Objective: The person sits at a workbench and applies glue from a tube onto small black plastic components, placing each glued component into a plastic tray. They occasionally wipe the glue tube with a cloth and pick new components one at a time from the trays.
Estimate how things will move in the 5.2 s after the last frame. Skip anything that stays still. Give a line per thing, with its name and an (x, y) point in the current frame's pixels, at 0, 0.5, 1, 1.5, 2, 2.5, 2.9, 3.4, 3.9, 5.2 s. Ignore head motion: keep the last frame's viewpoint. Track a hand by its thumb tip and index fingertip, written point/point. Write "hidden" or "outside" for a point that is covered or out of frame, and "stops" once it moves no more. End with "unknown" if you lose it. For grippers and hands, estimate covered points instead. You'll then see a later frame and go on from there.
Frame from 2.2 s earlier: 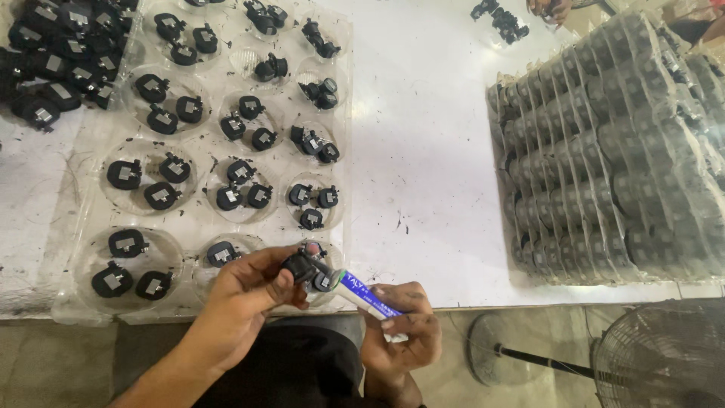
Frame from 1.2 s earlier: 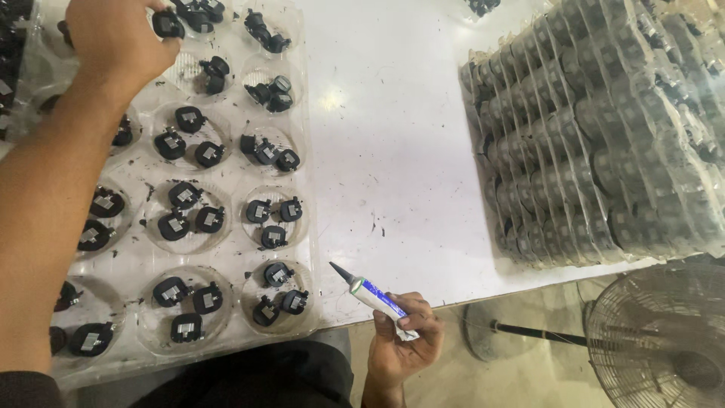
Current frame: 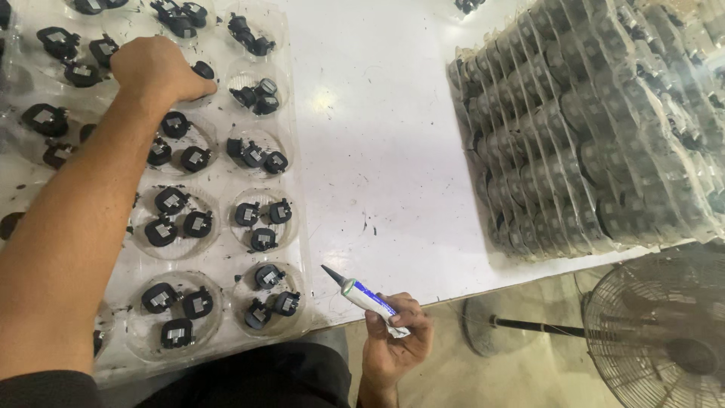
blue and white glue tube: (367, 299) (372, 277) (324, 308) (317, 314) (315, 315) (324, 315) (322, 314) (332, 291) (360, 296) (361, 299)
black plastic component: hidden (163, 133) (218, 279) (223, 285) (223, 281) (262, 292) (254, 290) (249, 259) (185, 67) hidden
left hand: (215, 88)/(168, 73) (182, 147)/(163, 124) (234, 286)/(218, 245) (236, 296)/(226, 253) (236, 296)/(224, 251) (263, 309)/(268, 269) (248, 308)/(258, 272) (249, 272)/(253, 238) (202, 86)/(164, 75) (250, 59)/(239, 44)
right hand: (370, 311)/(394, 321) (374, 291)/(401, 290) (329, 313)/(366, 335) (334, 316)/(355, 341) (326, 319)/(351, 340) (335, 319)/(363, 345) (331, 316)/(358, 342) (338, 299)/(369, 320) (359, 306)/(388, 324) (362, 310)/(388, 321)

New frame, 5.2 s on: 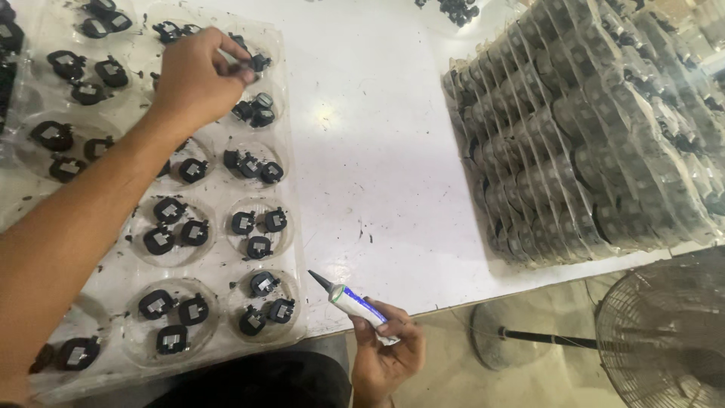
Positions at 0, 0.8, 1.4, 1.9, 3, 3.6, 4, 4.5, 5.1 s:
blue and white glue tube: (357, 307) (314, 321) (305, 329) (308, 328) (313, 325) (371, 307) (373, 310) (359, 312) (365, 316)
black plastic component: hidden (209, 305) (217, 297) (212, 297) (230, 307) (176, 77) (201, 86) (196, 90) (196, 90)
left hand: (247, 75)/(236, 62) (235, 309)/(225, 273) (238, 305)/(232, 260) (240, 303)/(230, 259) (236, 309)/(259, 283) (193, 98)/(175, 73) (204, 97)/(176, 77) (222, 166)/(243, 152) (233, 159)/(256, 145)
right hand: (358, 318)/(384, 328) (315, 328)/(349, 348) (322, 328)/(334, 356) (324, 327)/(335, 355) (324, 322)/(339, 353) (369, 316)/(398, 337) (370, 319)/(395, 338) (355, 321)/(384, 337) (363, 324)/(388, 341)

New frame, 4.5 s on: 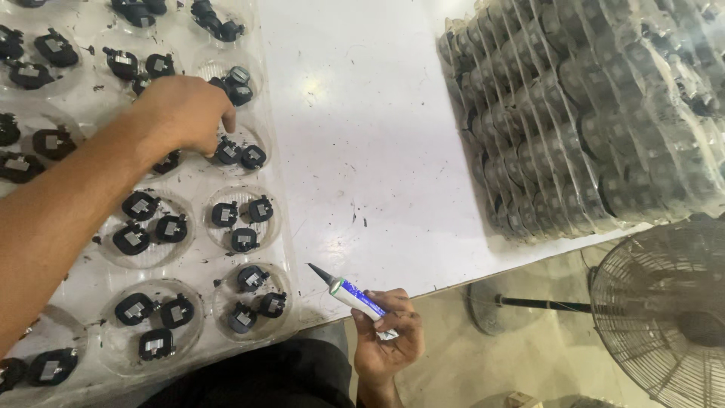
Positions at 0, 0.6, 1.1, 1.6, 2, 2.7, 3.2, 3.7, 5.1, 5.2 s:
blue and white glue tube: (356, 298) (362, 302) (359, 294) (333, 304) (331, 307) (330, 310) (335, 305) (330, 308) (342, 269) (340, 271)
black plastic component: hidden hidden (242, 241) (241, 278) (242, 283) (245, 280) (259, 298) (244, 298) (228, 125) (230, 125)
left hand: (201, 150)/(224, 133) (213, 141)/(237, 125) (258, 253)/(254, 206) (256, 280)/(254, 239) (258, 289)/(260, 242) (271, 288)/(267, 243) (267, 295)/(282, 266) (247, 291)/(278, 266) (224, 139)/(227, 113) (220, 138)/(227, 113)
right hand: (352, 307)/(382, 323) (360, 310)/(387, 326) (355, 304)/(390, 320) (333, 308)/(366, 337) (340, 305)/(362, 336) (335, 308)/(360, 339) (336, 306)/(360, 336) (338, 305)/(359, 337) (351, 279)/(368, 274) (350, 280)/(367, 275)

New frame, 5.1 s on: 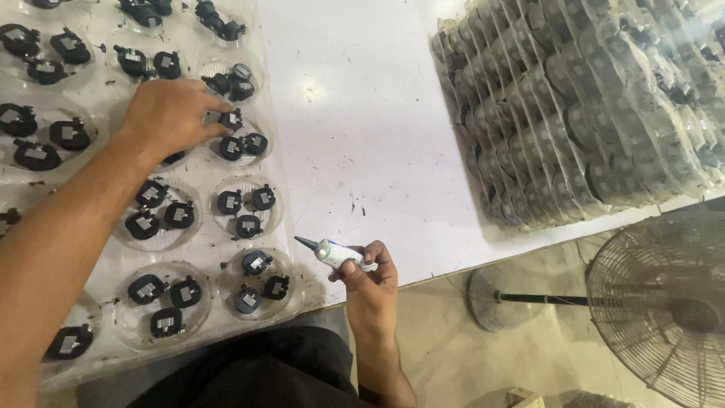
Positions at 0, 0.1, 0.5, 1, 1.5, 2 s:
blue and white glue tube: (342, 256) (340, 258) (352, 255) (356, 258) (335, 285) (330, 291)
black plastic component: (231, 147) (231, 147) (231, 146) (231, 145) (254, 257) (254, 259)
left hand: (226, 135)/(229, 110) (222, 135)/(228, 110) (241, 158)/(221, 139) (242, 167)/(233, 139) (265, 265)/(256, 226) (264, 275)/(258, 231)
right hand: (351, 266)/(367, 261) (350, 267)/(366, 262) (359, 266)/(376, 265) (361, 268)/(381, 268) (340, 286)/(368, 310) (340, 287)/(359, 318)

